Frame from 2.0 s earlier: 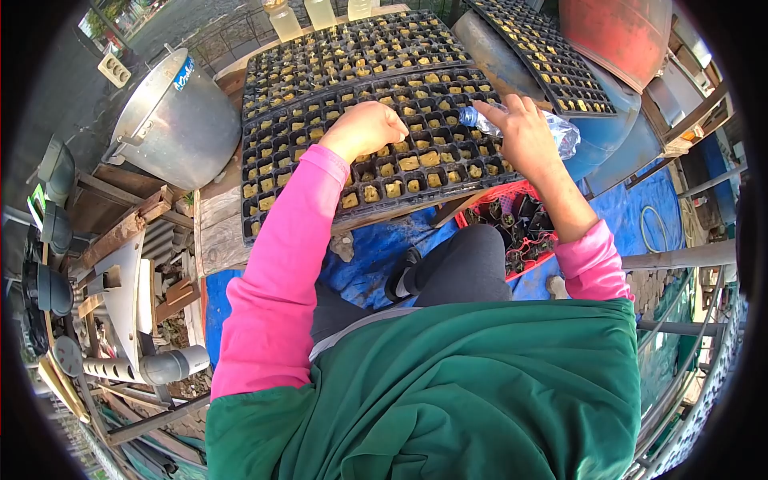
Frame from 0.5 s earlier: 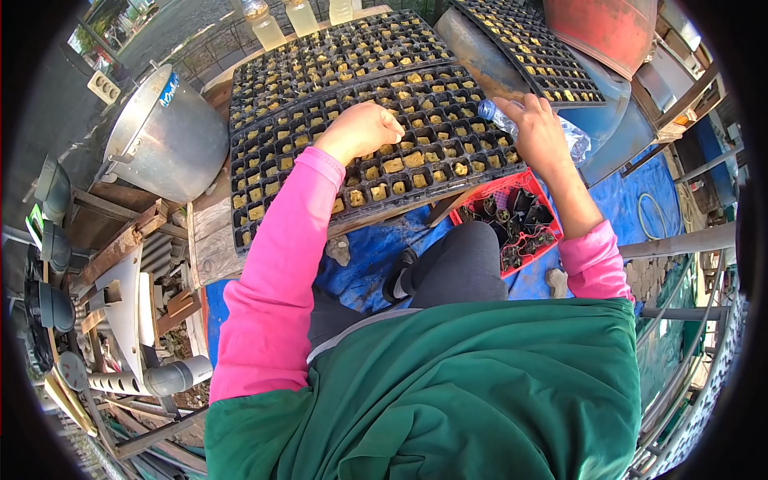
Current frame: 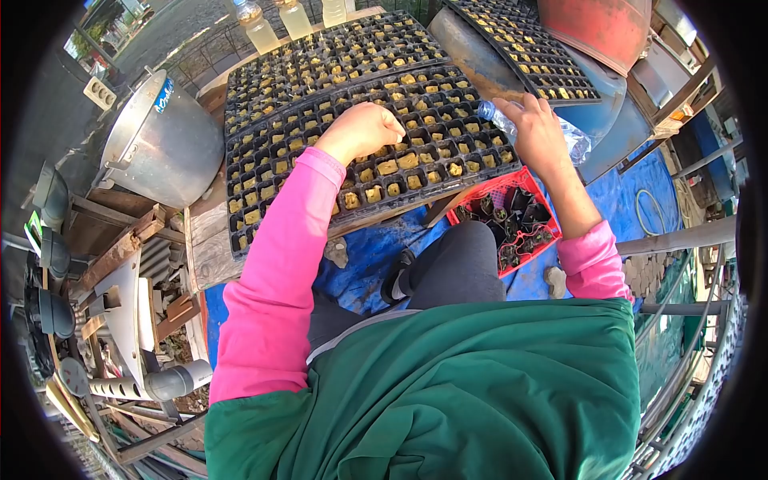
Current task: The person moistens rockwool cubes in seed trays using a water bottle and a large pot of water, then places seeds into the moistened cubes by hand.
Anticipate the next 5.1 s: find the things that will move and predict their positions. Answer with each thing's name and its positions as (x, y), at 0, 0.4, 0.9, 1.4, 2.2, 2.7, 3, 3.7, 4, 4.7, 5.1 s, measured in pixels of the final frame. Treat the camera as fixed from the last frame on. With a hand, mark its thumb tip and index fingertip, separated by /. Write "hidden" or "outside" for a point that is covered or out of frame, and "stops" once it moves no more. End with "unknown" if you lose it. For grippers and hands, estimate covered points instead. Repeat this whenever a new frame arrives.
clear plastic water bottle with blue cap: (535, 130) (536, 130) (542, 133) (542, 136) (534, 131) (547, 146) stops
right hand: (524, 125)/(499, 100) (526, 125)/(501, 100) (531, 126)/(508, 103) (529, 128)/(508, 106) (528, 127)/(501, 99) (545, 143)/(518, 113) (546, 148)/(521, 120) (540, 145)/(517, 121) stops

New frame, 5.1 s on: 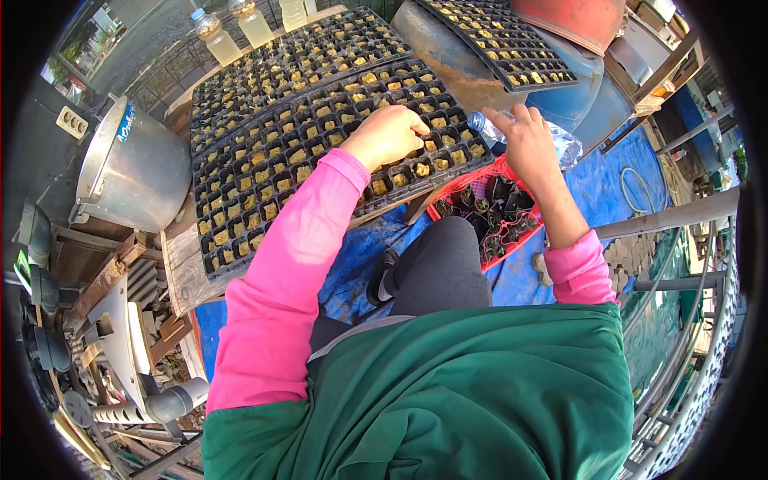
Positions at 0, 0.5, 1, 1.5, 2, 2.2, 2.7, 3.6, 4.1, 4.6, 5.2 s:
clear plastic water bottle with blue cap: (526, 136) (524, 135) (520, 133) (514, 130) (504, 129) (502, 129) (494, 127) (475, 126) (463, 127) (452, 126) (435, 127)
left hand: (416, 143)/(424, 131) (417, 143)/(424, 131) (415, 142)/(421, 130) (408, 142)/(414, 132) (404, 143)/(409, 135) (404, 144)/(408, 135) (398, 144)/(403, 136) (386, 144)/(393, 139) (377, 145)/(385, 138) (367, 148)/(375, 140) (355, 152)/(365, 146)
right hand: (514, 133)/(489, 110) (512, 133)/(486, 109) (508, 132)/(481, 110) (503, 130)/(473, 105) (492, 131)/(461, 107) (490, 130)/(459, 107) (480, 131)/(448, 107) (459, 133)/(428, 112) (446, 135)/(416, 115) (435, 136)/(403, 116) (420, 137)/(386, 119)

